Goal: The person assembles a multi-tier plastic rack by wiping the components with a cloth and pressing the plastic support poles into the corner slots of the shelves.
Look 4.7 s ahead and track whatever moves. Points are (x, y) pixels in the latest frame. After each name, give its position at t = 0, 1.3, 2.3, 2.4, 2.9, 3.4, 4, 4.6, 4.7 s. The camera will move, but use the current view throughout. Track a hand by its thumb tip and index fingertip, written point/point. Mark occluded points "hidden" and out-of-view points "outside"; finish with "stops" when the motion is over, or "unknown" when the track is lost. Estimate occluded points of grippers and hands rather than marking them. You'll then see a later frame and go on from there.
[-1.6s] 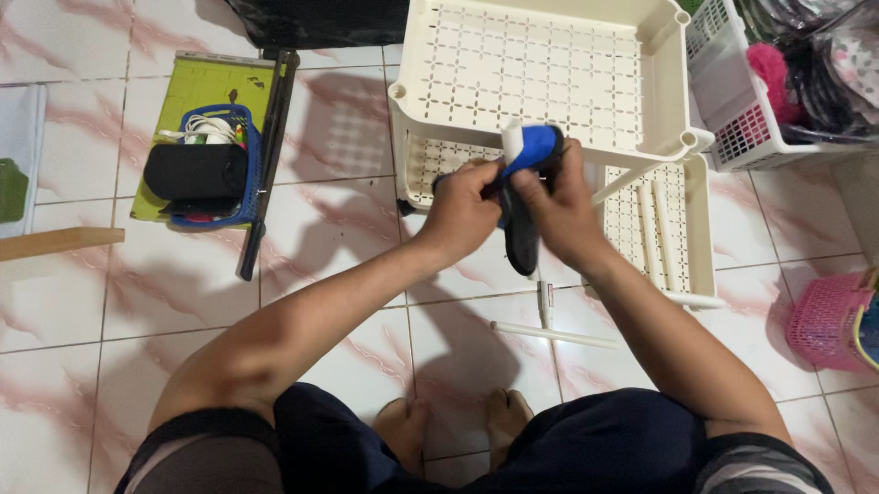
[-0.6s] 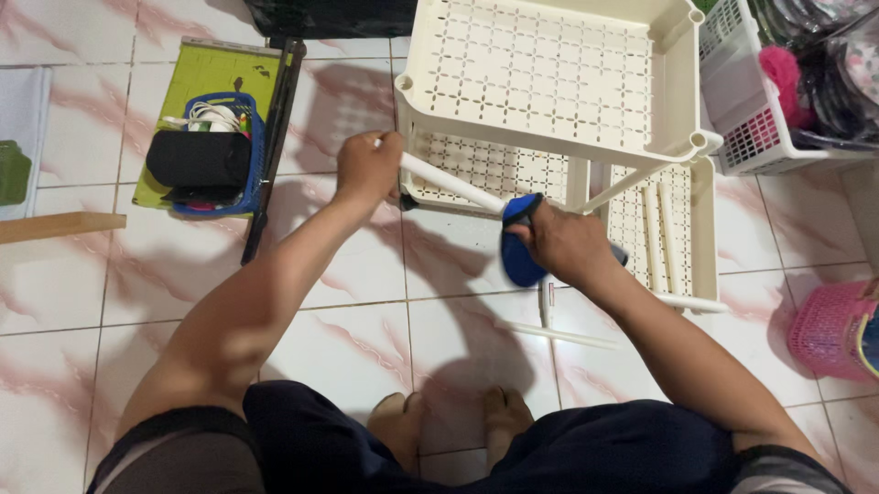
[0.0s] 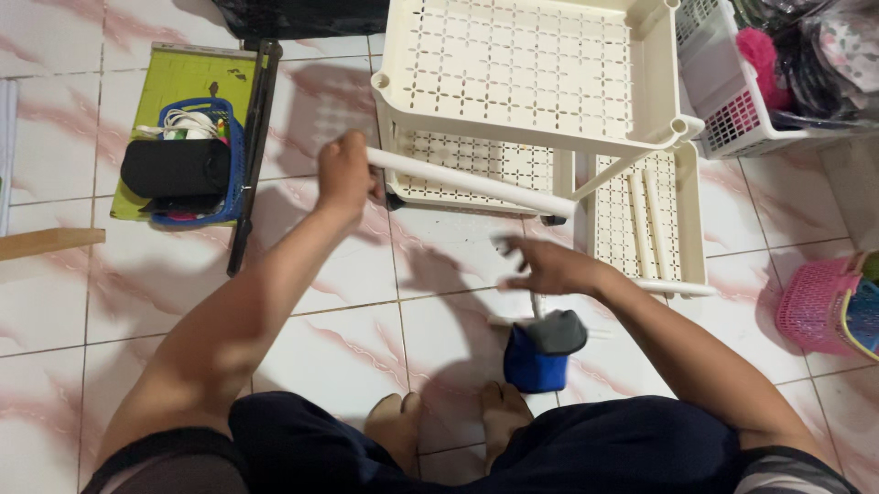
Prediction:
cream plastic support pole: (464, 181) (478, 46) outside outside (455, 2) (445, 28) (519, 57) (616, 48) (630, 54)
cream wheeled plastic rack: (522, 89) (547, 94) (531, 73) (533, 76) (528, 76) (493, 75) (430, 64) (450, 81) (460, 86)
left hand: (358, 135)/(370, 160) (419, 122)/(435, 143) (423, 116)/(445, 143) (427, 120)/(450, 131) (424, 115)/(447, 129) (426, 127)/(444, 130) (449, 134)/(472, 157) (394, 126)/(376, 90) (412, 143)/(405, 121)
right hand: (502, 286)/(496, 239) outside (420, 38)/(444, 41) (412, 35)/(444, 42) (418, 23)/(443, 57) (412, 67)/(449, 76) (461, 100)/(491, 121) (549, 75)/(562, 90) (565, 81)/(587, 86)

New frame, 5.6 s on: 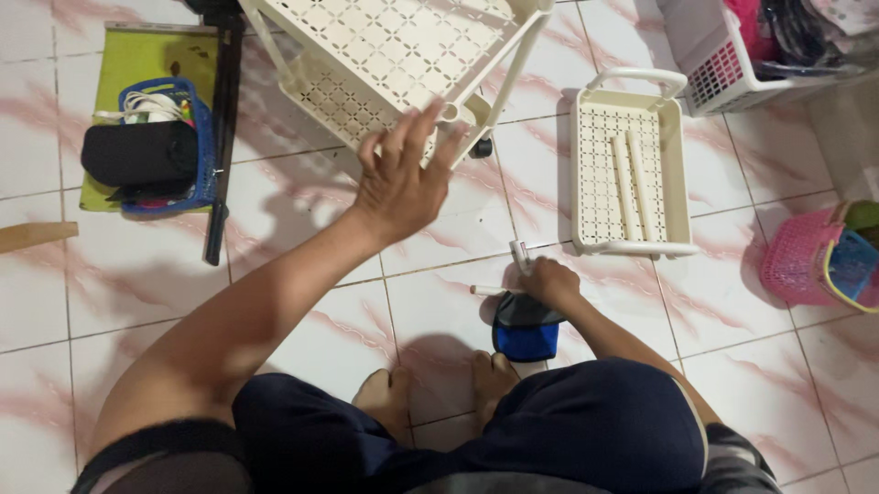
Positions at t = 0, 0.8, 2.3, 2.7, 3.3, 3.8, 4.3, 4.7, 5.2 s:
cream plastic support pole: (511, 291) (453, 253) (414, 104) (361, 86) (358, 88) (362, 91) (348, 97) (338, 217) (352, 249)
white marker pen: (521, 257) (482, 245) (492, 128) (465, 131) (435, 129) (458, 125) (448, 150) (464, 187) (432, 187)
left hand: (436, 165)/(453, 126) (484, 225)/(479, 226) (432, 117)/(419, 97) (380, 96)/(374, 90) (375, 94)/(370, 98) (376, 97)/(373, 101) (365, 94)/(343, 72) (344, 163)/(342, 170) (371, 193)/(377, 205)
right hand: (519, 277)/(537, 271) (478, 253)/(478, 249) (518, 108)/(480, 124) (482, 98)/(462, 130) (456, 106)/(438, 132) (484, 97)/(462, 123) (470, 126)/(450, 148) (469, 174)/(461, 202) (480, 160)/(467, 185)

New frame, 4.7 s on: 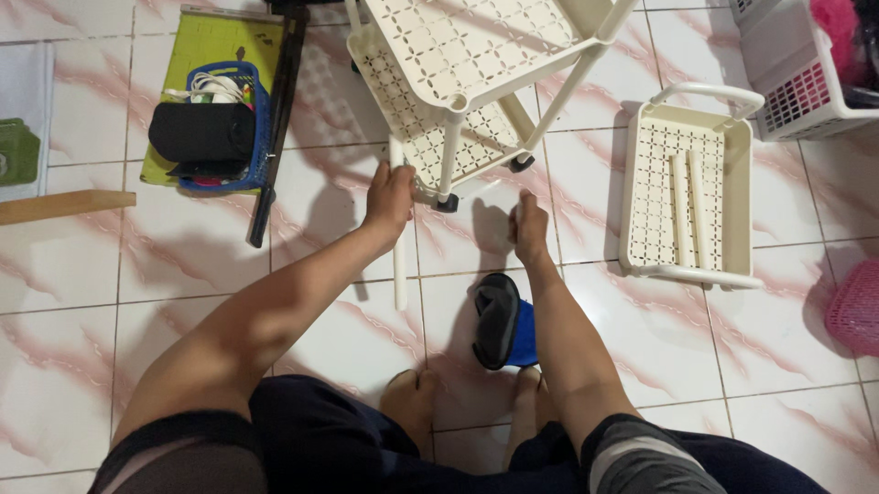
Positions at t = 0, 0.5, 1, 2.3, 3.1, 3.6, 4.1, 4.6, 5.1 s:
blue and grey cloth: (504, 322) (504, 322) (504, 322) (504, 322) (504, 322) (515, 270) (576, 167) (596, 184) (573, 265)
cream plastic support pole: (398, 222) (406, 253) (409, 222) (418, 272) (444, 244) (477, 224) (555, 172) (624, 137) (543, 241)
white marker pen: (523, 203) (498, 202) (456, 200) (538, 217) (596, 266) stops
left hand: (410, 170)/(406, 176) (430, 201)/(433, 212) (416, 158)/(432, 193) (453, 205)/(456, 222) (465, 202)/(478, 214) (503, 196)/(504, 189) (546, 216)/(554, 150) (548, 213)/(562, 224) (528, 206)/(529, 195)
right hand: (526, 189)/(514, 217) (540, 176)/(523, 200) (464, 172)/(461, 204) (535, 226)/(533, 207) (524, 289)/(518, 255) (534, 227)/(529, 240) (582, 154)/(609, 128) (633, 145)/(613, 138) (532, 237)/(531, 236)

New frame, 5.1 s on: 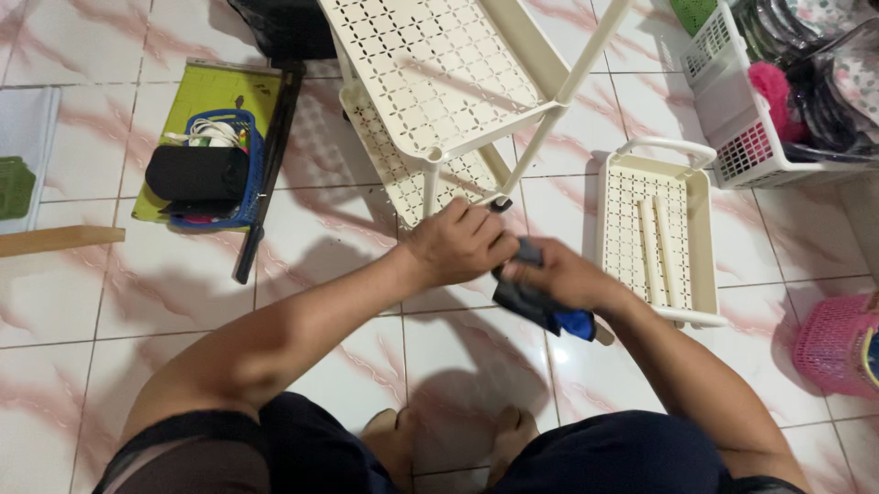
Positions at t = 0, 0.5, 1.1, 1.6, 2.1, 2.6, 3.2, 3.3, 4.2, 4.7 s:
blue and grey cloth: (540, 292) (555, 244) (555, 150) (461, 171) (456, 178) (447, 177) (430, 198) (435, 206) (431, 206) (506, 147)
cream plastic support pole: (515, 270) (502, 248) (494, 76) (483, 72) (447, 69) (423, 62) (430, 76) (437, 66) (434, 68) (452, 66)
left hand: (499, 238)/(500, 228) (451, 277)/(441, 265) (467, 151)/(457, 130) (450, 146)/(443, 146) (446, 136)/(431, 136) (443, 105)/(432, 121) (451, 119)/(435, 125) (456, 129)/(434, 125) (448, 123)/(429, 123) (450, 149)/(435, 126)
right hand: (504, 267)/(505, 267) (536, 248)/(554, 241) (555, 161)/(560, 134) (459, 186)/(472, 158) (460, 197)/(449, 169) (442, 196)/(449, 165) (421, 218)/(422, 191) (435, 211)/(445, 186) (431, 218)/(435, 194) (507, 157)/(518, 133)

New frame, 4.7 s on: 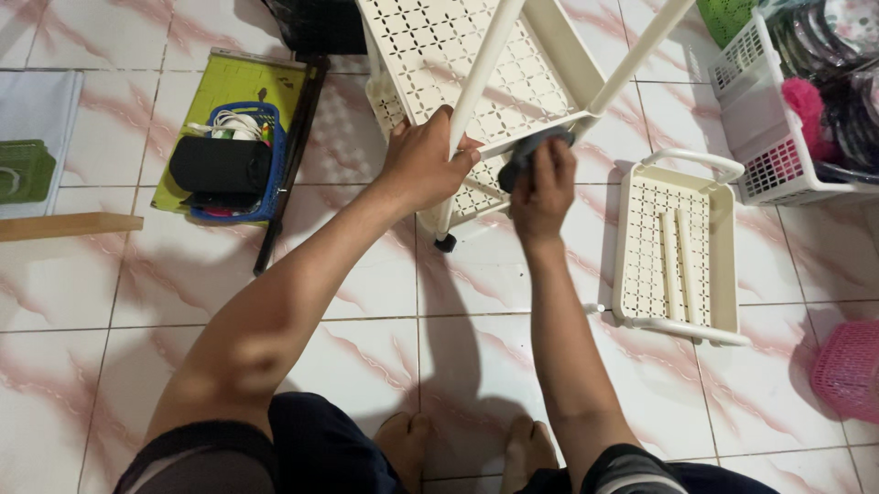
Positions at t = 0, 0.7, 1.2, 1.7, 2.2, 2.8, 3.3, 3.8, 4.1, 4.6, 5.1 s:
blue and grey cloth: (532, 155) (529, 204) (515, 208) (510, 214) (545, 208) (511, 278) (536, 331) stops
cream plastic support pole: (482, 71) (484, 73) (487, 74) (481, 83) (456, 71) (482, 80) (480, 91) (506, 91) (529, 86) (532, 70) (561, 65)
cream wheeled plastic rack: (474, 85) (474, 85) (474, 85) (474, 85) (474, 85) (474, 85) (474, 85) (474, 85) (474, 85) (449, 83) (437, 78)
left hand: (476, 154)/(460, 131) (481, 153)/(465, 135) (479, 155)/(465, 132) (473, 149)/(460, 130) (470, 94)/(474, 87) (488, 120)/(482, 109) (490, 128)/(480, 114) (490, 192)/(467, 148) (483, 197)/(465, 163) (493, 189)/(472, 161) (506, 175)/(489, 160)
right hand: (530, 164)/(543, 141) (546, 188)/(563, 175) (534, 186)/(545, 187) (527, 194)/(541, 193) (561, 183)/(555, 193) (477, 251)/(496, 250) (500, 260)/(515, 243) (490, 45)/(490, 63) (501, 42)/(522, 89) (501, 49)/(510, 87) (523, 54)/(530, 93)

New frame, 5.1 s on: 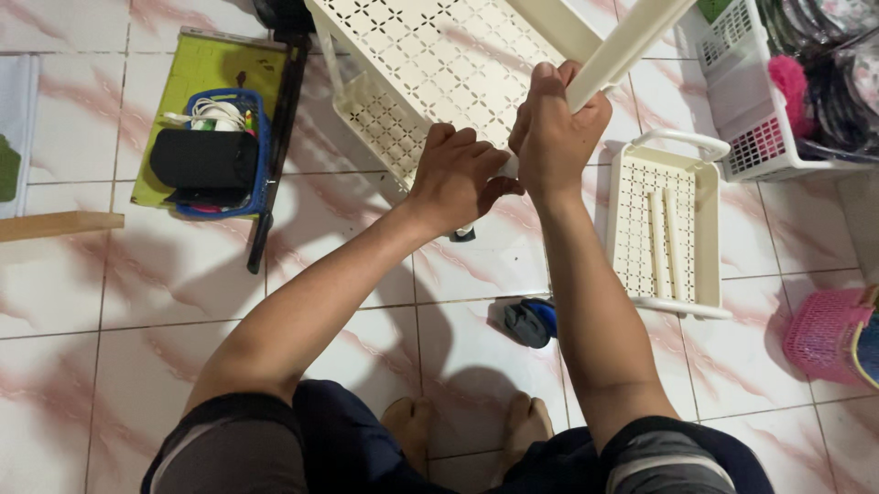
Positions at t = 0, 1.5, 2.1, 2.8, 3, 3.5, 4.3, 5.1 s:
cream plastic support pole: (591, 80) (719, 39) (744, 87) (710, 75) (712, 80) (684, 41) hidden hidden
cream wheeled plastic rack: (450, 85) (489, 112) (467, 149) (467, 131) (488, 129) (515, 132) (542, 144) (582, 115)
left hand: (520, 187)/(502, 171) (506, 216)/(499, 174) (571, 221)/(557, 206) (505, 215)/(490, 175) (483, 230)/(468, 195) (500, 257)/(530, 200) (590, 248)/(584, 228) (644, 237)/(645, 209)
right hand: (549, 64)/(554, 108) (674, 79)/(670, 69) (659, 115)/(671, 144) (620, 146)/(659, 129) (647, 120)/(674, 120) (641, 102)/(663, 100) (646, 141)/(633, 138) (631, 276)/(642, 271)

